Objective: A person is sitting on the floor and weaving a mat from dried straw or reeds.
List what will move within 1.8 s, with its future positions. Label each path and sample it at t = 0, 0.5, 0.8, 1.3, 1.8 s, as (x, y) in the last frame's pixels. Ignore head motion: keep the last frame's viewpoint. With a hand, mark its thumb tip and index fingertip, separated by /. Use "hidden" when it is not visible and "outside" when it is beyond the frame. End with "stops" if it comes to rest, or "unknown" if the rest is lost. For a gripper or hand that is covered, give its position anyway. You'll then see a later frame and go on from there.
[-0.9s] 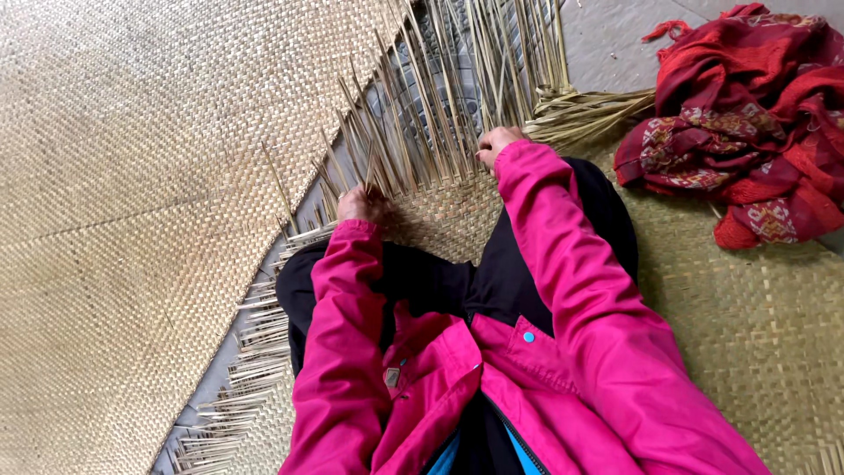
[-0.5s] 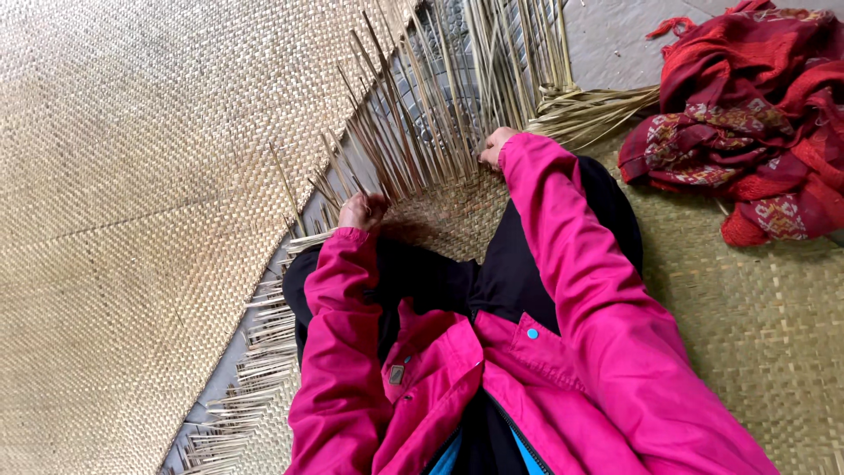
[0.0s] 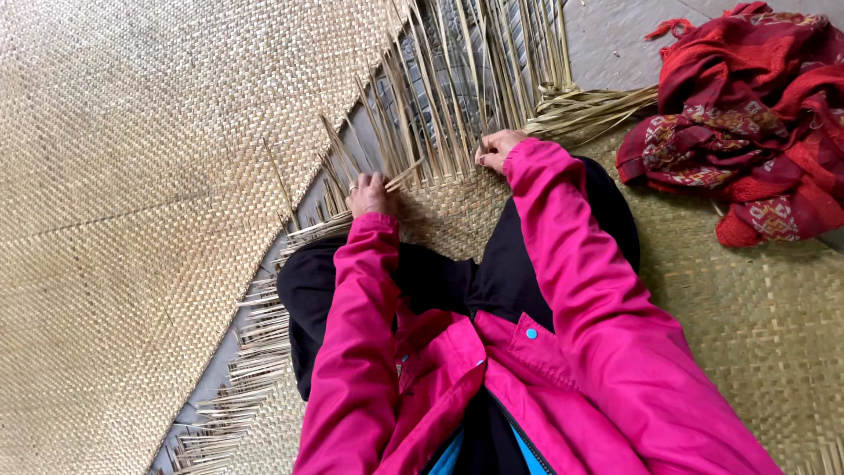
dried reed strand: (393, 182) (389, 182) (375, 182) (376, 172) (404, 178)
dried reed strand: (479, 112) (465, 118) (477, 111) (470, 98) (474, 95)
left hand: (397, 196)/(386, 187) (393, 190)/(386, 187) (391, 192)/(393, 188) (390, 172)/(391, 176) (410, 179)/(404, 175)

